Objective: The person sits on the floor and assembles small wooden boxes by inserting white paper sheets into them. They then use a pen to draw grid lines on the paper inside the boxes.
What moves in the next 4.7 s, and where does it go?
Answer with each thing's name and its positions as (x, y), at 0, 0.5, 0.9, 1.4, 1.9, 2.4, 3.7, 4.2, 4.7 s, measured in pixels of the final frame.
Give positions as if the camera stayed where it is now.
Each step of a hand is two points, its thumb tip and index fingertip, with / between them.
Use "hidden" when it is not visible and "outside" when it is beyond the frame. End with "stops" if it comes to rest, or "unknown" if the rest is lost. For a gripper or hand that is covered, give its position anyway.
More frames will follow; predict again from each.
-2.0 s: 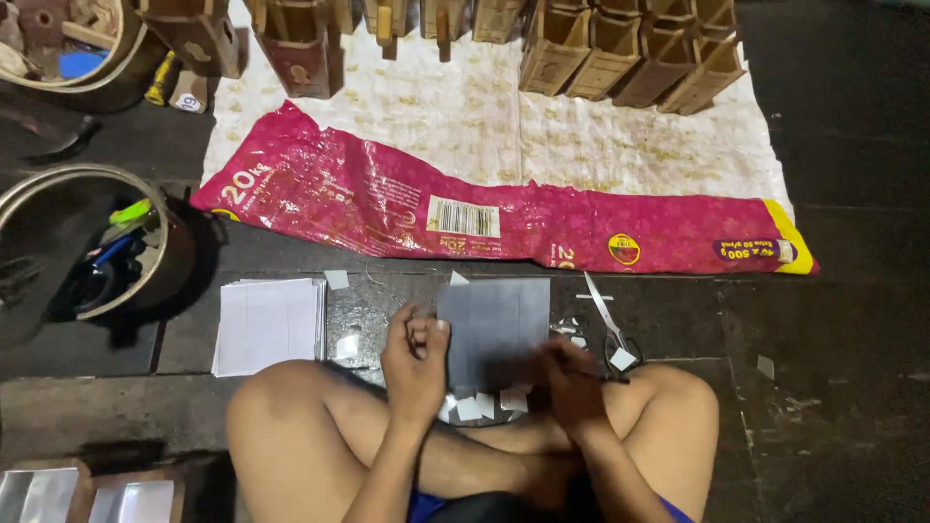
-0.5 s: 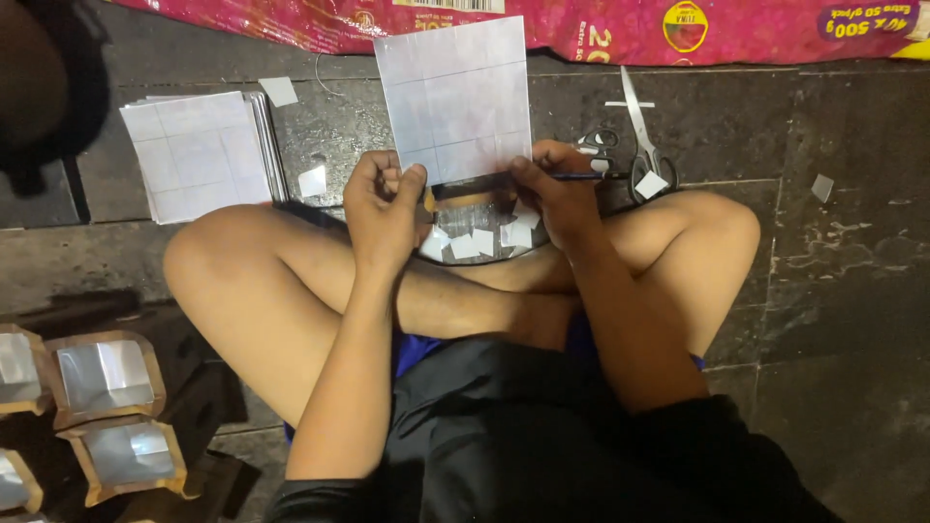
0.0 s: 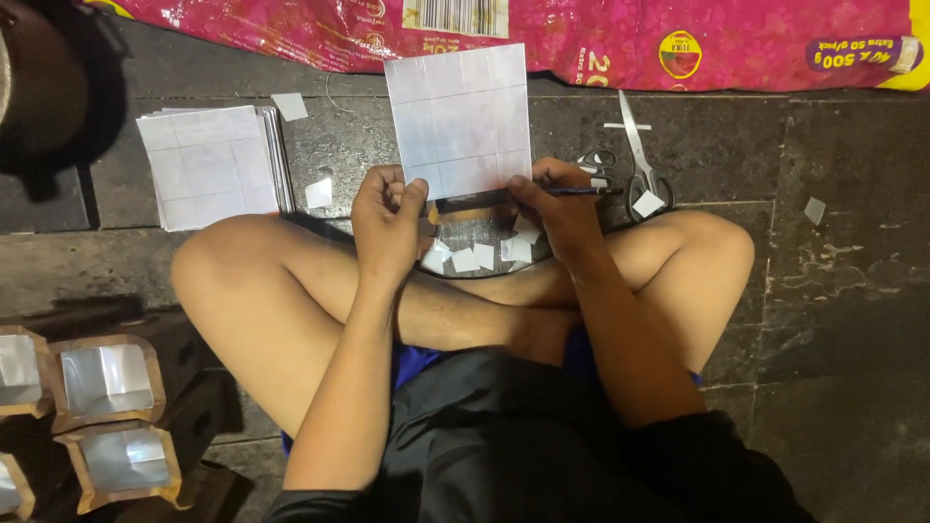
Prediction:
blue pen: (578, 192) (577, 190) (578, 193) (580, 194) (578, 189) (579, 189) (578, 227) stops
right hand: (509, 179)/(520, 191) (512, 168)/(520, 186) (514, 173)/(521, 182) (518, 178)/(525, 186) (519, 178)/(527, 187) (519, 179)/(526, 187) (521, 192)/(533, 199) stops

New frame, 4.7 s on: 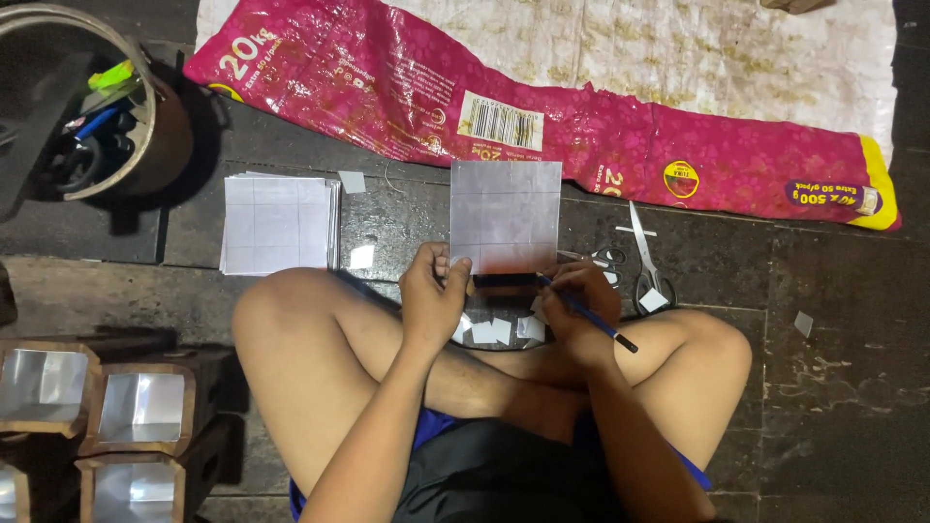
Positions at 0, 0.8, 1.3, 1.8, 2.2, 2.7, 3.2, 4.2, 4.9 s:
blue pen: (589, 315) (590, 311) (591, 309) (590, 305) (590, 306) (616, 301) (532, 289) stops
right hand: (545, 287)/(553, 289) (545, 288)/(554, 288) (545, 287)/(553, 286) (546, 285)/(553, 286) (547, 285)/(553, 287) (566, 278)/(579, 280) (488, 287)/(496, 289) (482, 278)/(493, 287) (487, 278)/(495, 287)

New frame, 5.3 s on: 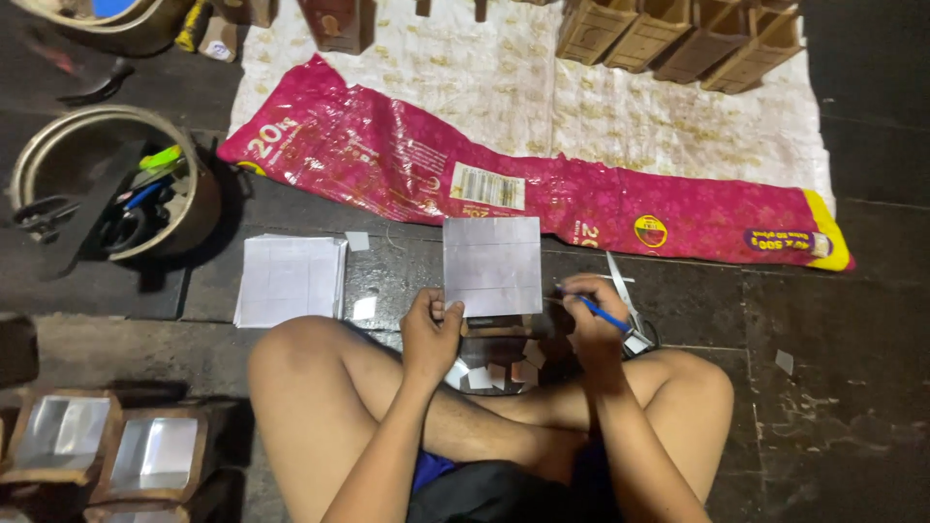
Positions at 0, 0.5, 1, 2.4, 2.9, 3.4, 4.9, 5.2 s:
square grid-marked sheet: (493, 266) (491, 267) (515, 273) (499, 347) stops
blue pen: (600, 311) (567, 297) (666, 296) (580, 301) (596, 293) (591, 305) (565, 304) (565, 303)
small open wooden box: (494, 325) (495, 328) (472, 312) (492, 280) stops
left hand: (460, 309)/(452, 306) (469, 306)/(451, 297) (471, 280)/(466, 262) (460, 308)/(455, 301) stops
right hand: (566, 298)/(564, 296) (512, 304)/(526, 292) (610, 284)/(618, 280) (530, 311)/(536, 315) (545, 300)/(542, 301) (545, 299)/(550, 292) (526, 302)/(531, 297) (526, 303)/(532, 298)

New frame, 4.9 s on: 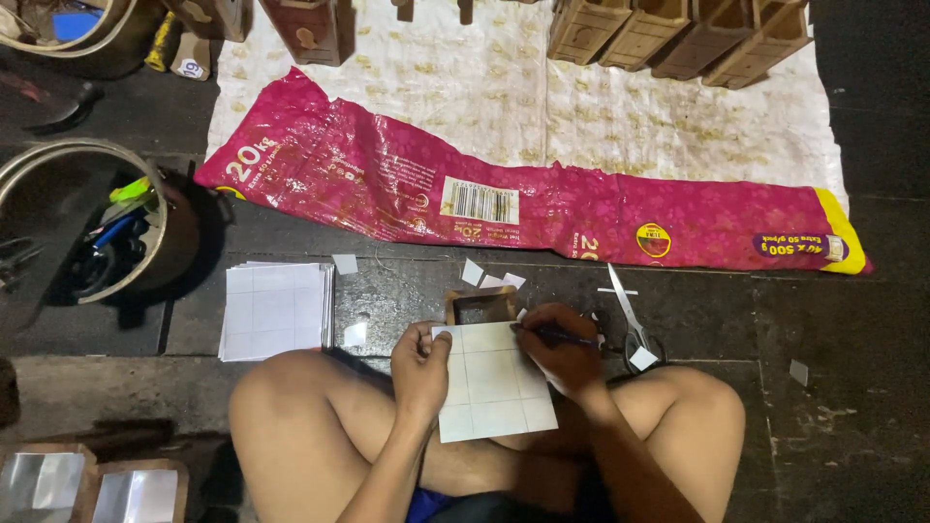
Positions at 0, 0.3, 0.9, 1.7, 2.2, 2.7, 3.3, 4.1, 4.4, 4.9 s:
blue pen: (558, 336) (559, 335) (560, 335) (560, 332) (559, 333) (560, 334) (560, 333) (556, 333) (572, 328) (591, 320)
right hand: (516, 334)/(522, 329) (516, 335)/(522, 330) (516, 336)/(520, 330) (514, 336)/(519, 330) (514, 336)/(520, 330) (515, 338)/(519, 333) (516, 338)/(520, 333) (515, 338)/(521, 332) (526, 325)/(532, 320) (544, 306)/(557, 306)

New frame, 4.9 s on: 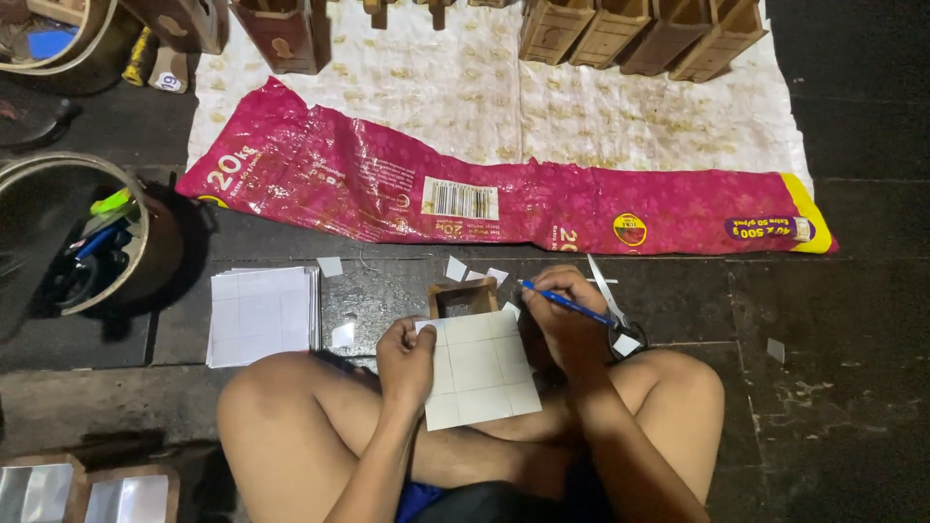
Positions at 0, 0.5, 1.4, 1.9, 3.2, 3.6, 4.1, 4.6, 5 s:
square grid-marked sheet: (478, 370) (480, 382) (481, 378) (483, 378) (477, 350) (475, 309) (474, 289) (472, 286) (466, 283)
blue pen: (570, 305) (486, 325) (492, 317) (490, 320) (577, 366) (583, 319) (574, 318) (573, 319) (558, 315)
left hand: (431, 331)/(432, 325) (433, 327)/(434, 324) (434, 327)/(437, 321) (435, 326)/(437, 320) (435, 312)/(436, 299) (443, 330)/(437, 307) (439, 330)/(429, 305) stops
right hand: (525, 294)/(537, 294) (447, 329)/(453, 329) (448, 321)/(451, 324) (449, 320)/(451, 325) (523, 361)/(522, 342) (519, 319)/(521, 318) (511, 329)/(518, 333) (510, 334)/(515, 330) (504, 328)/(510, 328)

